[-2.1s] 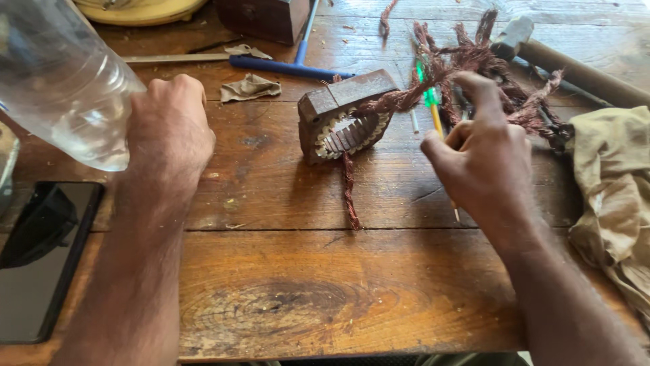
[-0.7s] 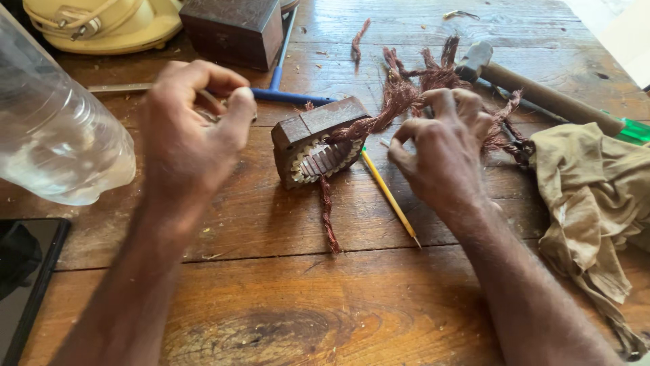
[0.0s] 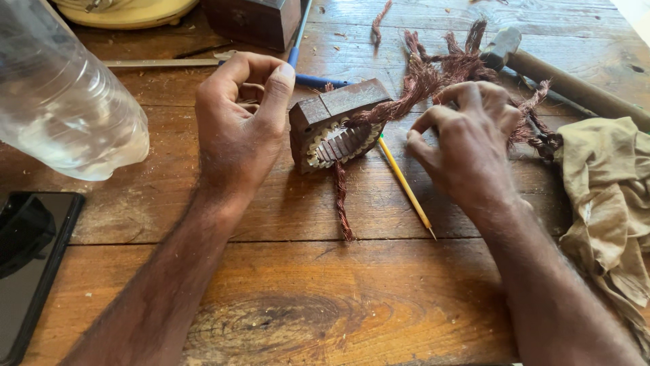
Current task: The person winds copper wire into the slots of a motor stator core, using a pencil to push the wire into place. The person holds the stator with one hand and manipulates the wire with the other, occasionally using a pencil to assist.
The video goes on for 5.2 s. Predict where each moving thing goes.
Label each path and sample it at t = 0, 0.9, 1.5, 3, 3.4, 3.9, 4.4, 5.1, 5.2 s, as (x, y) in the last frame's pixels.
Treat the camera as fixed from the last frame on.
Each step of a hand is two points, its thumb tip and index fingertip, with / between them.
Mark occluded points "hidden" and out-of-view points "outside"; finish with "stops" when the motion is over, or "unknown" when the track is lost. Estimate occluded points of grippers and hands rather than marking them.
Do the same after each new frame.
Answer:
left hand: (287, 69)/(287, 78) (339, 105)/(322, 116) (338, 105)/(320, 114) (338, 103)/(330, 111) (336, 103)/(330, 112) (335, 101)/(331, 111) (337, 102)/(332, 107) (334, 105)/(328, 117) (340, 105)/(330, 111)
right hand: (403, 143)/(422, 137) (363, 167)/(357, 153) (355, 177)/(354, 168) (383, 189)/(342, 169) (368, 178)/(342, 167) (355, 177)/(348, 166) (352, 171)/(349, 162) (366, 174)/(357, 160) (364, 175)/(353, 163)

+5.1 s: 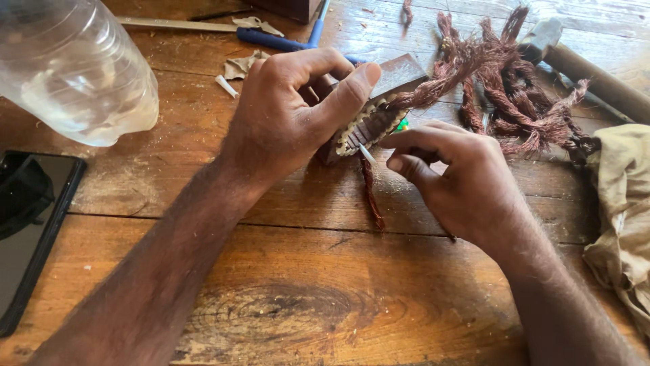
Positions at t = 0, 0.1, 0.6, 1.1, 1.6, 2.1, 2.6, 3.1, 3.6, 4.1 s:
left hand: (368, 82)/(356, 97) (376, 83)/(359, 90) (382, 167)/(339, 24) (395, 167)/(363, 44) (389, 166)/(365, 67) (381, 178)/(373, 52) (381, 163)/(355, 37) (376, 161)/(360, 49) (364, 146)/(373, 68) (363, 145)/(374, 70)
right hand: (389, 163)/(381, 147) (386, 164)/(376, 150) (402, 150)/(400, 134) (413, 134)/(413, 121) (415, 136)/(415, 119) (402, 148)/(397, 129) (384, 168)/(374, 153) stops

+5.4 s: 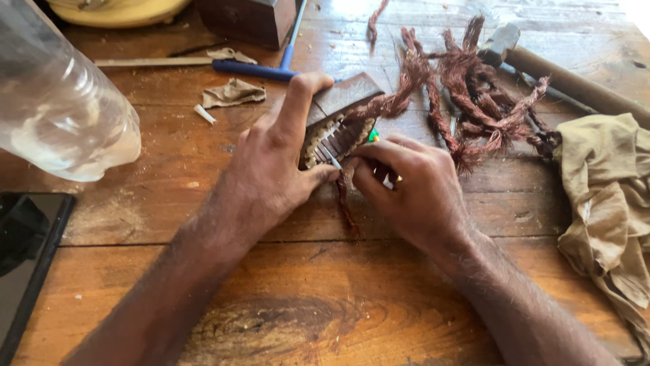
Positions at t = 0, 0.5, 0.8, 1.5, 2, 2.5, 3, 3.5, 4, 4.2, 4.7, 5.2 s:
left hand: (343, 167)/(329, 87) (325, 164)/(319, 84) (330, 161)/(320, 85) (331, 164)/(322, 86) (323, 156)/(328, 85) (323, 153)/(326, 83) (327, 130)/(300, 135) (316, 123)/(299, 152) (319, 124)/(297, 156) stops
right hand: (358, 164)/(355, 153) (351, 173)/(343, 157) (346, 171)/(343, 159) (346, 171)/(350, 161) (344, 174)/(348, 165) (344, 167)/(346, 161) (371, 153)/(392, 191) (325, 199)/(354, 219) (324, 198)/(355, 217) (325, 198)/(353, 217) (324, 199)/(353, 216) (343, 178)/(349, 170)

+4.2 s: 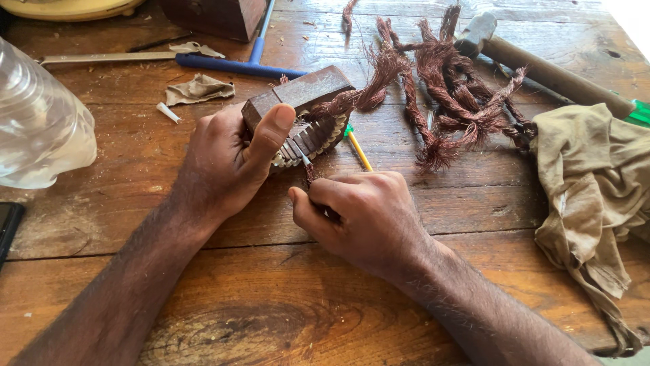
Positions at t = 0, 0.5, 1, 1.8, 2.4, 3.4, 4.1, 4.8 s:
green-handled screwdriver with yellow shaft: (361, 155) (361, 155) (361, 155) (361, 155) (354, 148) (526, 44) (409, 220) (380, 250)
left hand: (284, 120)/(265, 156) (283, 121)/(265, 156) (282, 124)/(266, 155) (282, 121)/(265, 156) (286, 120)/(264, 156) (323, 148)/(282, 65) (314, 150)/(290, 69) (333, 190)/(282, 61)
right hand: (294, 197)/(325, 216) (293, 199)/(324, 216) (314, 176)/(320, 167) (335, 159)/(345, 157) (359, 158)/(366, 157) (513, 56)/(498, 87) (364, 150)/(388, 173) (359, 207)/(351, 189)

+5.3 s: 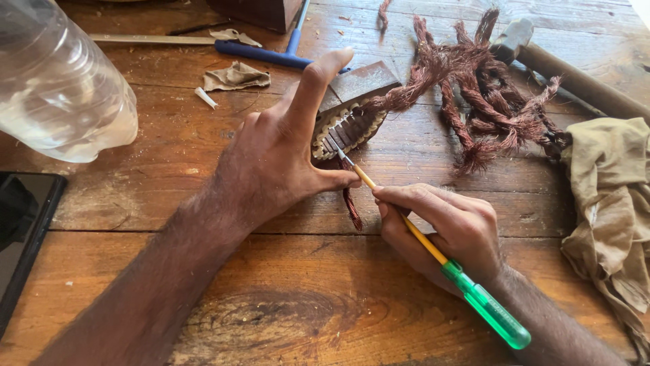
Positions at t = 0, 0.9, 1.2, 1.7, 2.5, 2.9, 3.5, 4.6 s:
metal stator core with copper wire: (350, 110) (348, 111) (347, 112) (338, 111) (338, 113) (339, 112) (342, 110) (344, 110)
green-handled screwdriver with yellow shaft: (435, 252) (416, 251) (426, 261) (452, 255) (484, 271) (482, 275) (474, 256) (491, 200)
left hand: (362, 178)/(343, 61) (345, 160)/(345, 75) (348, 167)/(340, 58) (329, 134)/(294, 149) (338, 128)/(318, 135) (340, 127)/(310, 146) (349, 132)/(321, 138) (342, 129)/(318, 139)
right hand: (387, 212)/(381, 190) (372, 203)/(365, 189) (381, 198)/(376, 188) (404, 195)/(400, 181) (408, 214)/(428, 238) (404, 217)/(429, 240) (400, 194)/(410, 206) (394, 183)/(401, 187)

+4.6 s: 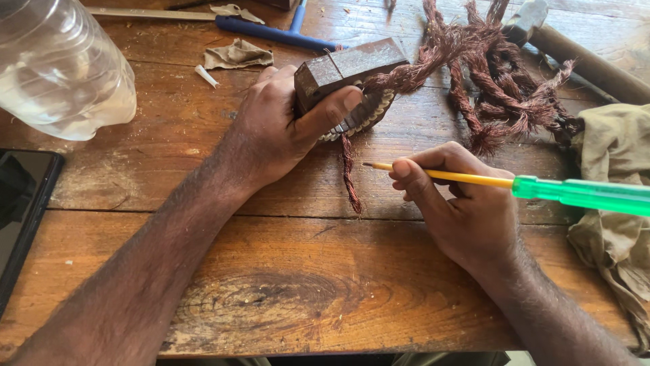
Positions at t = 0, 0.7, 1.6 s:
green-handled screwdriver with yellow shaft: (502, 183) (495, 182) (482, 194)
right hand: (401, 166)/(408, 170) (395, 170)/(405, 171) (405, 161)/(408, 153)

